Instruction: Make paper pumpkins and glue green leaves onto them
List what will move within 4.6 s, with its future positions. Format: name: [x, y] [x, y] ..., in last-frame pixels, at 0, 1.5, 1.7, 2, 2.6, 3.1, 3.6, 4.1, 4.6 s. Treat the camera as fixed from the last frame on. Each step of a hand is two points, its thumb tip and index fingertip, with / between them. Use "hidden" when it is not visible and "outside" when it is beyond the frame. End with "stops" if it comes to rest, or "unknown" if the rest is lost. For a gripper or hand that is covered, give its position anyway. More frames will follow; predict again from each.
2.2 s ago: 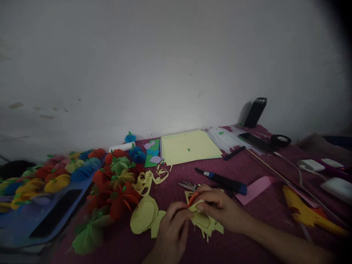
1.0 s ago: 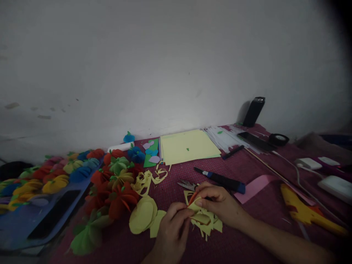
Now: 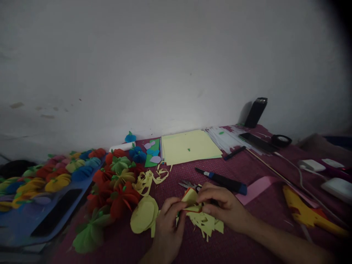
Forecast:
right hand: [204, 209]/[197, 203] [206, 216]/[200, 221] [209, 216]/[199, 219] [209, 215]/[195, 212] [207, 219]/[193, 204] [207, 217]/[196, 206] [208, 223]/[197, 212] [208, 225]/[197, 211] [206, 226]/[195, 211]

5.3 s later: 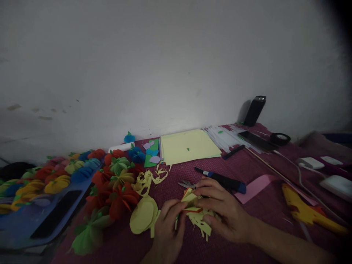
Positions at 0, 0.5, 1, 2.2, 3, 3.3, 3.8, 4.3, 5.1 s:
orange and yellow paper pumpkin with green leaf: [190, 201] [191, 201] [193, 204] [196, 205] [194, 204] [195, 205] [197, 207] [194, 205] [197, 208]
left hand: [182, 213]/[187, 205] [183, 214]/[188, 207] [183, 216]/[190, 208] [184, 221]/[193, 210] [184, 219]/[192, 210] [185, 221]/[193, 209] [185, 222]/[195, 211] [184, 220]/[191, 207] [185, 222]/[193, 209]
right hand: [206, 217]/[196, 207] [202, 209]/[195, 207] [201, 206]/[197, 212] [205, 198]/[202, 198] [202, 208]/[200, 215] [201, 204]/[201, 212] [202, 200]/[202, 205] [203, 212]/[200, 207] [201, 205]/[205, 216]

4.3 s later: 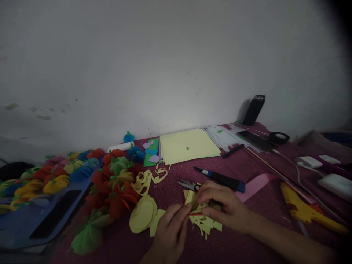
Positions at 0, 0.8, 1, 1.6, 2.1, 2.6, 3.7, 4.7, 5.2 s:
orange and yellow paper pumpkin with green leaf: [193, 205] [196, 207] [198, 211] [199, 211] [195, 213] [191, 207] [192, 200] [191, 194] [189, 199]
left hand: [183, 219]/[190, 206] [184, 221]/[192, 208] [185, 223]/[193, 210] [186, 224]/[198, 214] [189, 220]/[194, 211] [185, 214]/[188, 206] [181, 205]/[176, 192] [185, 209]/[182, 197] [185, 205]/[185, 205]
right hand: [202, 211]/[199, 206] [200, 204]/[204, 215] [200, 205]/[207, 216] [199, 199]/[201, 208] [196, 203]/[198, 204] [200, 206]/[191, 206] [195, 196]/[195, 195] [197, 193]/[197, 191] [195, 202]/[194, 198]

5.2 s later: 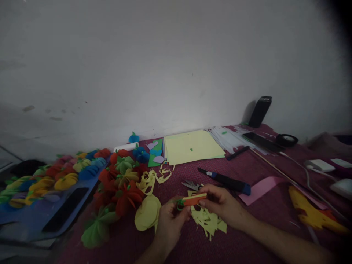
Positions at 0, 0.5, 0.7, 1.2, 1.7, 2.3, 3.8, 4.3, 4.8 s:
orange and yellow paper pumpkin with green leaf: [194, 199] [193, 203] [193, 205] [195, 207] [192, 203] [191, 203] [189, 209] stops
left hand: [189, 205]/[189, 205] [188, 204]/[189, 208] [188, 205]/[191, 204] [189, 208]/[192, 201] [193, 210]/[185, 189] [196, 215]/[186, 190] [199, 225]/[189, 193] [197, 223]/[189, 193] [196, 221]/[189, 192]
right hand: [199, 202]/[198, 199] [202, 200]/[196, 203] [202, 203]/[197, 204] [202, 201]/[201, 208] [204, 205]/[197, 200] [206, 210]/[198, 206] [209, 216]/[199, 212] [207, 217]/[196, 211] [206, 214]/[196, 210]

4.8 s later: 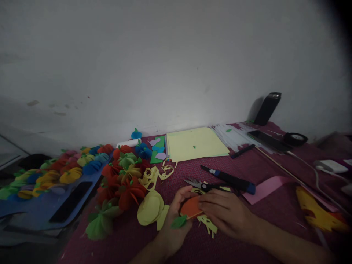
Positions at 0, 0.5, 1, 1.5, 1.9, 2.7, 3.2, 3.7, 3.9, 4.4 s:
orange and yellow paper pumpkin with green leaf: [191, 208] [190, 211] [191, 217] [192, 216] [194, 216] [193, 212] [197, 206] [192, 202] stops
left hand: [199, 219]/[192, 189] [202, 218]/[189, 190] [200, 212]/[186, 187] [206, 224]/[191, 196] [204, 225]/[190, 204] [203, 224]/[192, 207] [200, 214]/[197, 205] [196, 207]/[197, 202] [194, 203]/[195, 202] [193, 201]/[185, 193]
right hand: [209, 212]/[199, 208] [207, 220]/[201, 210] [206, 226]/[201, 220] [206, 226]/[199, 215] [204, 225]/[196, 210] [206, 222]/[201, 205] [206, 220]/[200, 199] [204, 212]/[195, 199] [204, 205]/[198, 204] [205, 199]/[208, 207]

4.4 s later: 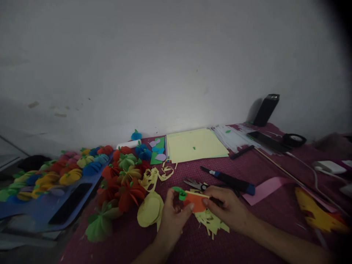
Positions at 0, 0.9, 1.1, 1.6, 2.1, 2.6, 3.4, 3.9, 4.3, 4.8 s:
orange and yellow paper pumpkin with green leaf: [195, 202] [195, 204] [195, 206] [195, 208] [176, 187] [188, 198] [195, 233] [195, 250] [195, 250] [196, 246]
pile of yellow paper scraps: [211, 221] [211, 221] [211, 221] [211, 221] [210, 217] [208, 204] [209, 200] stops
left hand: [192, 202]/[185, 194] [184, 193]/[182, 195] [186, 195]/[184, 196] [187, 197]/[182, 194] [166, 183]/[161, 181] [180, 193]/[174, 195] [179, 223]/[176, 215] [170, 246]/[173, 242] [170, 250]/[177, 242] [184, 253]/[185, 241]
right hand: [204, 200]/[208, 208] [202, 201]/[206, 208] [202, 202]/[207, 210] [201, 201]/[206, 209] outside/[180, 256] [205, 217]/[189, 200] [199, 224]/[194, 218] [203, 241]/[196, 238] [203, 231]/[195, 229] [205, 252]/[194, 233]

